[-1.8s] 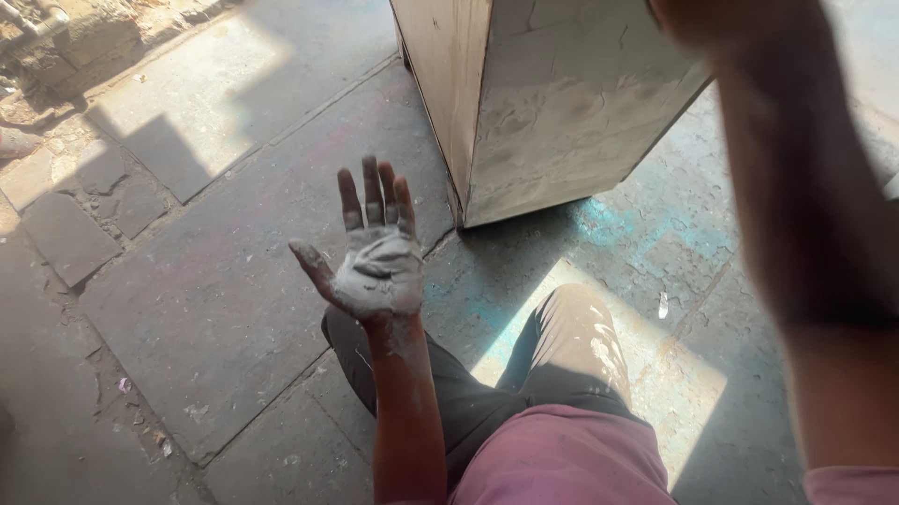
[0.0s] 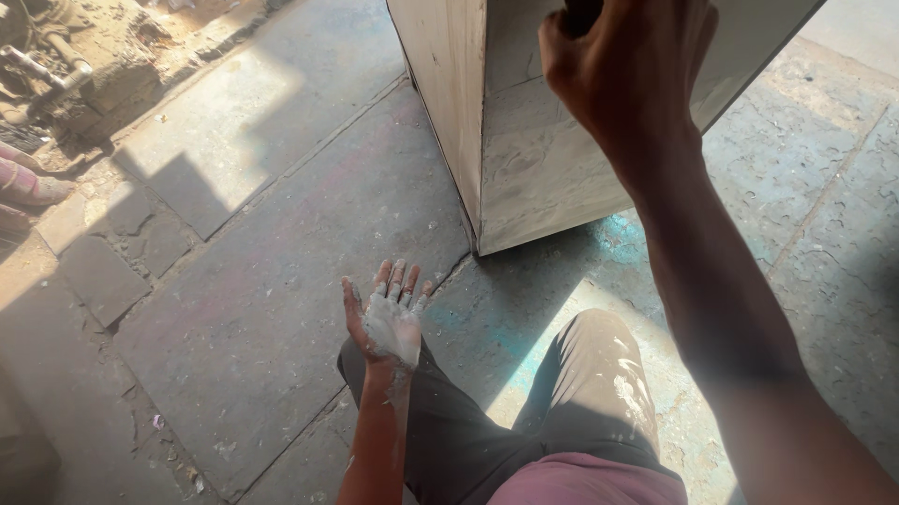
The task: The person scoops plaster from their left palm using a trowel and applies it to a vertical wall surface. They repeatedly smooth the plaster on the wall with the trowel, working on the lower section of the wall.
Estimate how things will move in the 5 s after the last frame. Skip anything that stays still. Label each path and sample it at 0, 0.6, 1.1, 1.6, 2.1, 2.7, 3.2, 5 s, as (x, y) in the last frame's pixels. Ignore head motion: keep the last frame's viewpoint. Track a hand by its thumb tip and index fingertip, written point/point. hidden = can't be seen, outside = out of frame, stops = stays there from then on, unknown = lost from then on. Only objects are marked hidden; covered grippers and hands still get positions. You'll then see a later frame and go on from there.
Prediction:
wide metal putty trowel: (580, 14) (514, 136) (491, 291) (499, 331) (498, 385) (583, 24) (546, 164) hidden
left hand: (345, 282)/(390, 264) (312, 328)/(357, 306) (431, 288)/(410, 221) (343, 287)/(379, 214) (386, 260)/(434, 232) (363, 292)/(402, 265) (398, 283)/(408, 259) (291, 308)/(340, 233)
right hand: (574, 27)/(589, 5) (512, 180)/(504, 131) (536, 361)/(492, 294) (528, 379)/(507, 316) (544, 413)/(496, 358) (598, 95)/(600, 20) (540, 225)/(540, 172) unknown

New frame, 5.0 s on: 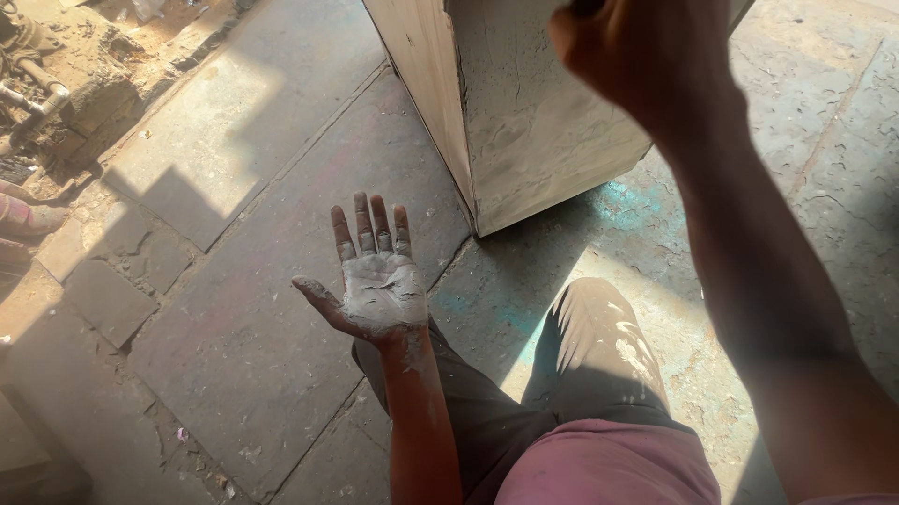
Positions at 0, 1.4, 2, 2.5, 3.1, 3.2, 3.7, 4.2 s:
wide metal putty trowel: hidden (483, 270) (521, 78) outside (447, 265) (453, 263) (491, 261) (537, 259)
left hand: (295, 283)/(336, 211) (431, 268)/(413, 193) (272, 307)/(332, 225) (280, 308)/(337, 234) (259, 359)/(310, 280) (264, 356)/(315, 278) (265, 306)/(321, 212) (260, 308)/(334, 226)

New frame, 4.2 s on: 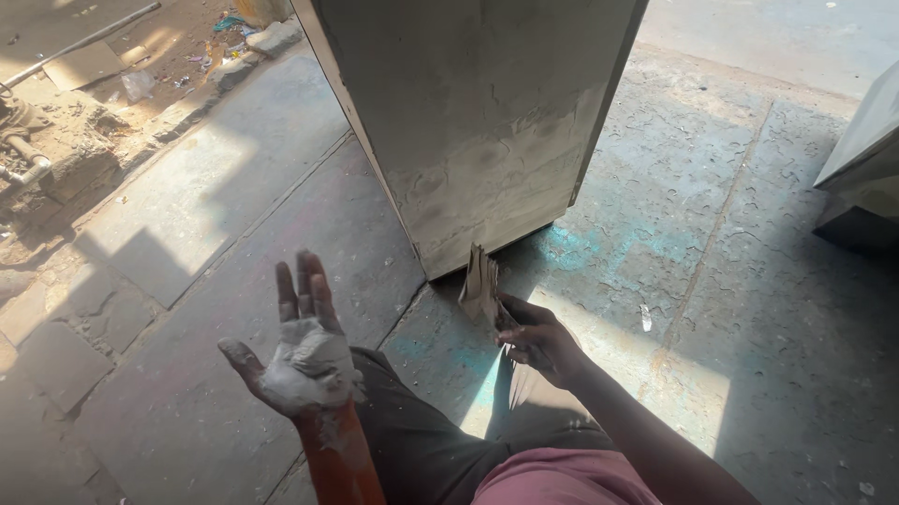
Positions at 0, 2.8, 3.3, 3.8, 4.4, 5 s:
wide metal putty trowel: (483, 292) hidden (535, 142) (513, 249) (533, 56) (530, 30)
left hand: (216, 345)/(289, 266) (248, 365)/(298, 326) (267, 358)/(317, 322) (465, 241)/(435, 181) (285, 287)/(350, 214) (329, 284)/(382, 235)

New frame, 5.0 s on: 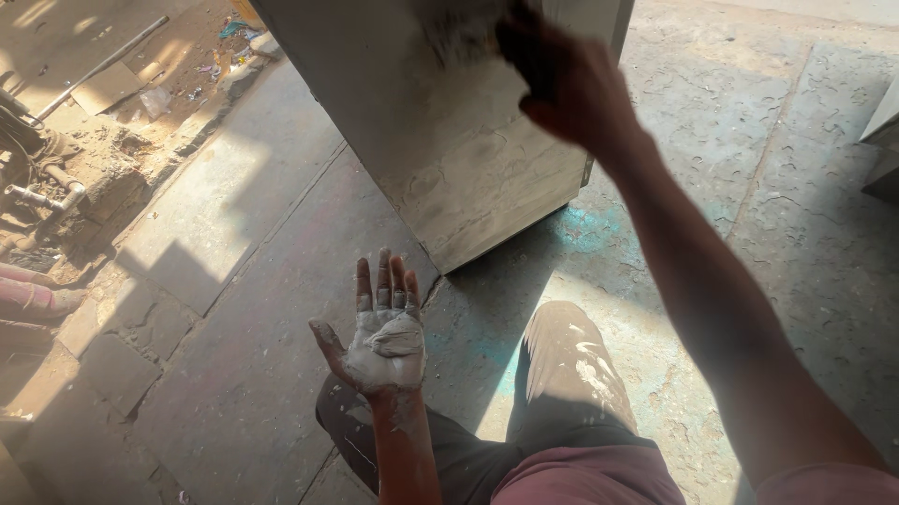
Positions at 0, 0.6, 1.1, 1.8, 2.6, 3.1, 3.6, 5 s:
wide metal putty trowel: (492, 31) (517, 287) (513, 287) (462, 366) (525, 295) outside outside hidden
left hand: (309, 319)/(364, 260) (354, 317)/(400, 279) (293, 312)/(340, 245) (415, 291)/(454, 292) (361, 319)/(396, 306) (366, 321)/(403, 306) (341, 336)/(376, 329) (326, 321)/(367, 307)
right hand: (530, 85)/(509, 42) (544, 332)/(523, 288) (538, 333)/(510, 309) (512, 403)/(463, 373) (562, 334)/(527, 307) (611, 48)/outside outside unknown

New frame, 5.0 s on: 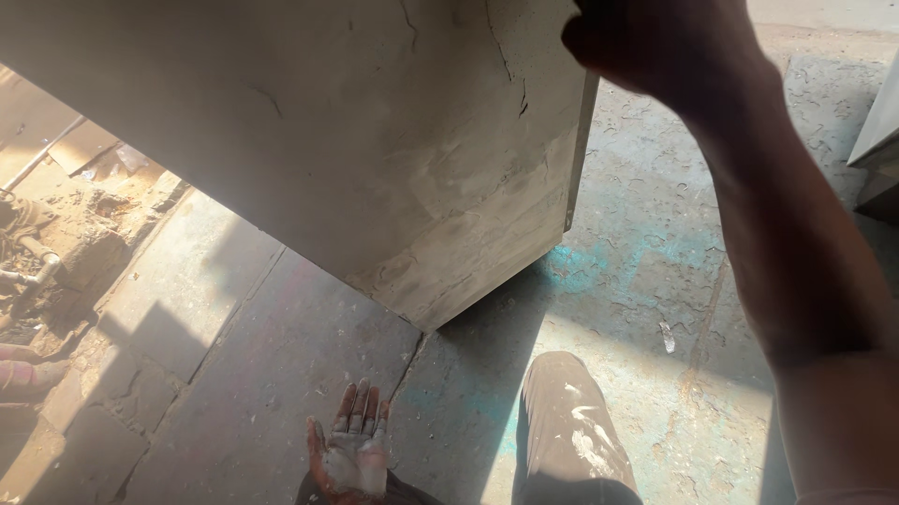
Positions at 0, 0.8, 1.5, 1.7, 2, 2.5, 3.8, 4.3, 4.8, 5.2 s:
wide metal putty trowel: hidden (499, 301) (484, 414) (506, 369) (508, 373) (527, 417) outside outside outside outside
left hand: (306, 419)/(353, 390) (419, 316)/(405, 260) (248, 432)/(322, 342) (276, 448)/(342, 379) (279, 465)/(340, 400) (344, 393)/(399, 337) outside outside outside outside

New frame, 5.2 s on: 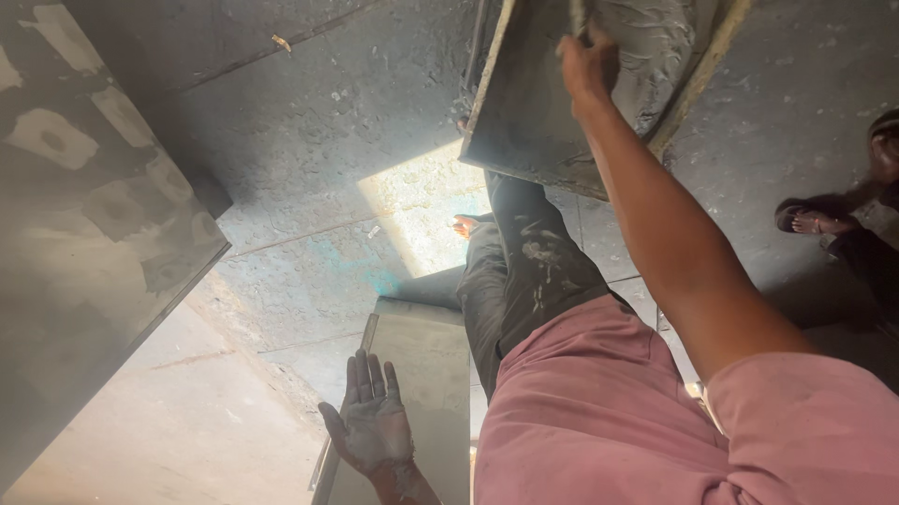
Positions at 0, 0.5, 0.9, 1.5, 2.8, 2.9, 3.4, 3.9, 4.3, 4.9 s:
wide metal putty trowel: (580, 21) (605, 166) (455, 339) outside outside outside outside outside outside outside
left hand: (319, 402)/(355, 360) (310, 318)/(348, 270) (306, 405)/(285, 291) outside outside outside outside outside outside outside
right hand: (560, 56)/(577, 35) (617, 203)/(608, 157) (537, 457)/(462, 364) outside outside outside outside outside outside outside

